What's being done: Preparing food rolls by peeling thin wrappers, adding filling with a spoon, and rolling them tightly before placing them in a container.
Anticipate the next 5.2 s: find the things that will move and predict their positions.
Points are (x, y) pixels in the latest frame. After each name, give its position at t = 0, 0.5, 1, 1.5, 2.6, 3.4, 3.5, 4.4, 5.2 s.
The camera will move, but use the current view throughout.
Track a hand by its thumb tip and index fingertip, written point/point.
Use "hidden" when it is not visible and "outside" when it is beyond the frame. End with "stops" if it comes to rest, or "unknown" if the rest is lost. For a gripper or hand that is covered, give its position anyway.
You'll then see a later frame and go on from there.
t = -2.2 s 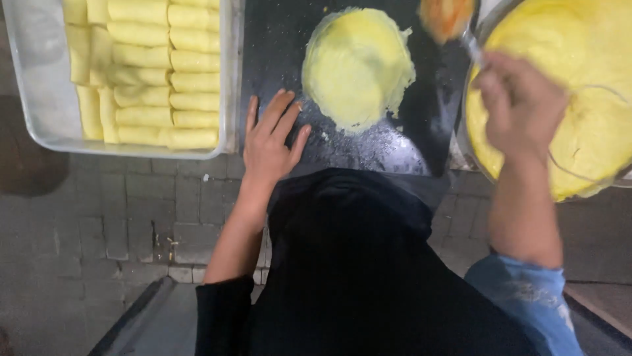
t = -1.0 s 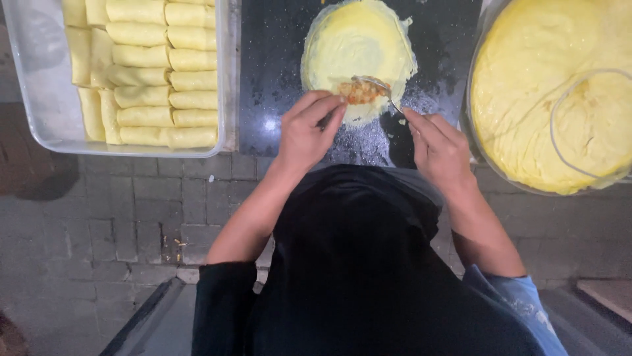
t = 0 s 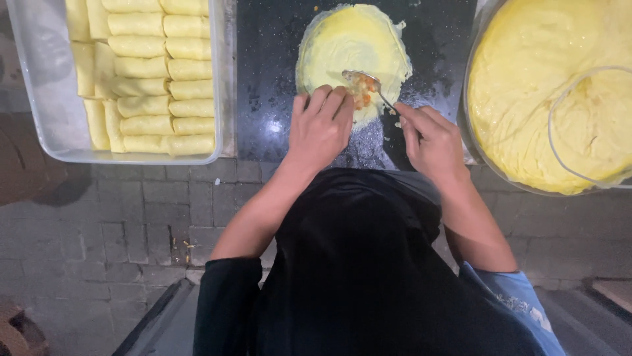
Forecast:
metal spoon: (376, 89) (380, 86) (535, 19) hidden hidden hidden hidden hidden hidden
thin yellow wrapper: (353, 61) (353, 61) (353, 61) (353, 61) (353, 60) (353, 48) (353, 49) (353, 50) (355, 43)
spoonful of orange vegetable filling: (362, 93) (365, 97) (353, 97) (348, 97) (349, 95) hidden hidden hidden hidden
left hand: (351, 104)/(352, 99) (358, 106)/(360, 100) (339, 105)/(338, 101) (325, 98)/(324, 98) (345, 106)/(339, 106) (339, 90)/(337, 76) (343, 90)/(342, 80) (326, 86)/(330, 82) (351, 82)/(368, 62)
right hand: (405, 118)/(396, 109) (406, 115)/(400, 105) outside outside (355, 118)/(361, 111) (362, 95)/(359, 76) (358, 93)/(350, 75) (367, 93)/(368, 90) (363, 88)/(364, 74)

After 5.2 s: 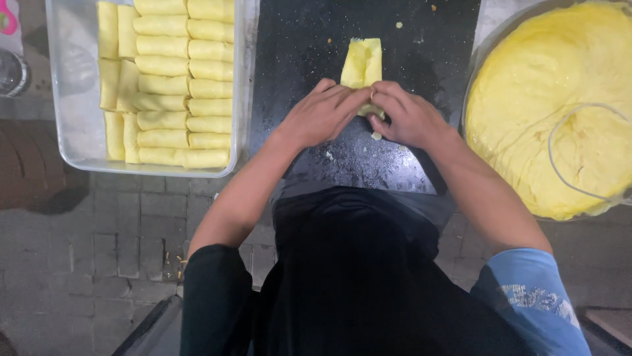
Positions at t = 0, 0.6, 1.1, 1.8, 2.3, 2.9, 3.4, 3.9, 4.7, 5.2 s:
thin yellow wrapper: (362, 75) (366, 72) (364, 75) (368, 69) (371, 63) (366, 55) (379, 47) (372, 39) (372, 79) (355, 151)
left hand: (359, 110)/(375, 93) (348, 104)/(334, 73) (353, 95)/(357, 85) (356, 97)/(359, 81) (364, 63)/(352, 56) (360, 63)/(360, 50) (367, 31)/(358, 26) (369, 43)/(366, 27) (365, 84)/(362, 70) (359, 160)/(352, 155)
right hand: (368, 115)/(370, 102) (381, 108)/(395, 86) (370, 104)/(373, 89) (372, 102)/(373, 84) (386, 64)/(392, 52) (378, 64)/(378, 55) (385, 40)/(392, 35) (385, 33)/(382, 30) (383, 83)/(370, 68) (367, 149)/(371, 112)

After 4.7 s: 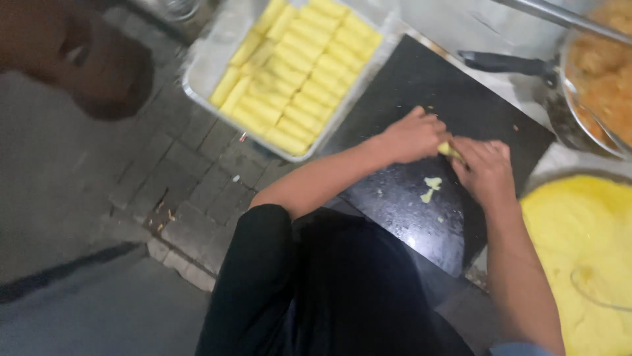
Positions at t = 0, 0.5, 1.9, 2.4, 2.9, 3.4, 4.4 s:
thin yellow wrapper: (448, 150) (419, 194) (295, 141) (293, 135) (291, 128) stops
white cable: (583, 293) (583, 293) (583, 293) outside outside stops
left hand: (438, 151)/(442, 140) (413, 204)/(407, 198) (308, 144)/(311, 134) (382, 130)/(383, 115) (581, 199)/(570, 199) (576, 178)/(573, 178) (593, 206)/(594, 202)
right hand: (454, 158)/(452, 141) (427, 198)/(448, 172) (464, 230)/(467, 222) outside outside (630, 218)/(616, 217) (616, 220)/(630, 219)

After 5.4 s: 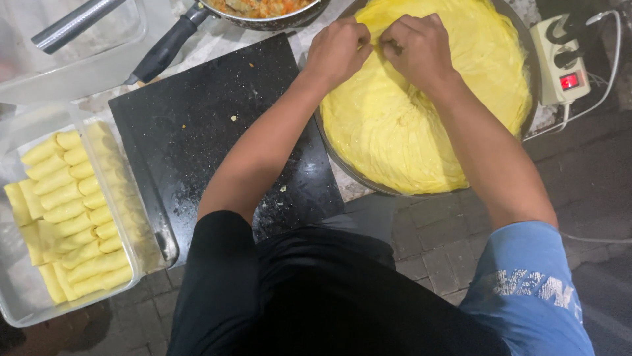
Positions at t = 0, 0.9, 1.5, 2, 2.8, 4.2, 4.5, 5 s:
thin yellow wrapper: hidden hidden hidden (383, 35) (362, 51) (376, 76) (403, 92) (451, 81)
left hand: (367, 46)/(362, 50) (375, 33)/(371, 30) (374, 29)/(374, 29) (352, 38)/(361, 25) (335, 48)/(340, 39) (318, 46)/(327, 38) (393, 121)/(390, 76) (400, 109)/(420, 99)
right hand: (391, 38)/(387, 43) (417, 29)/(414, 17) (398, 47)/(399, 48) (406, 25)/(410, 22) (337, 62)/(346, 59) (427, 101)/(427, 111) (436, 101)/(438, 114) (478, 103)/(484, 112)

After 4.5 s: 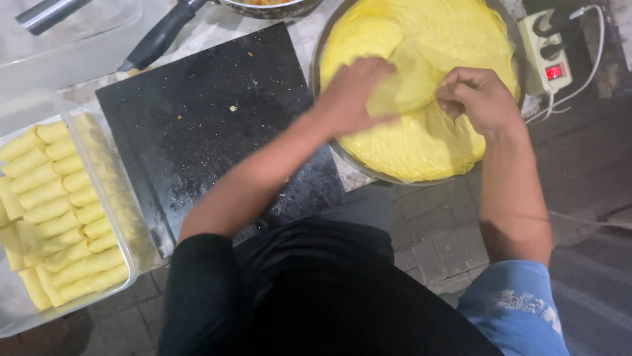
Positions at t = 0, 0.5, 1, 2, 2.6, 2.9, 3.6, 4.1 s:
thin yellow wrapper: (407, 81) (458, 68) (329, 125) (226, 162) stops
left hand: (398, 109)/(395, 65) (412, 95)/(432, 84) unknown
right hand: (441, 89)/(444, 101) (489, 87)/(493, 96) (355, 141)/(351, 117) (240, 163)/(223, 146) (256, 231)/(242, 206) (283, 67)/(279, 54) outside outside

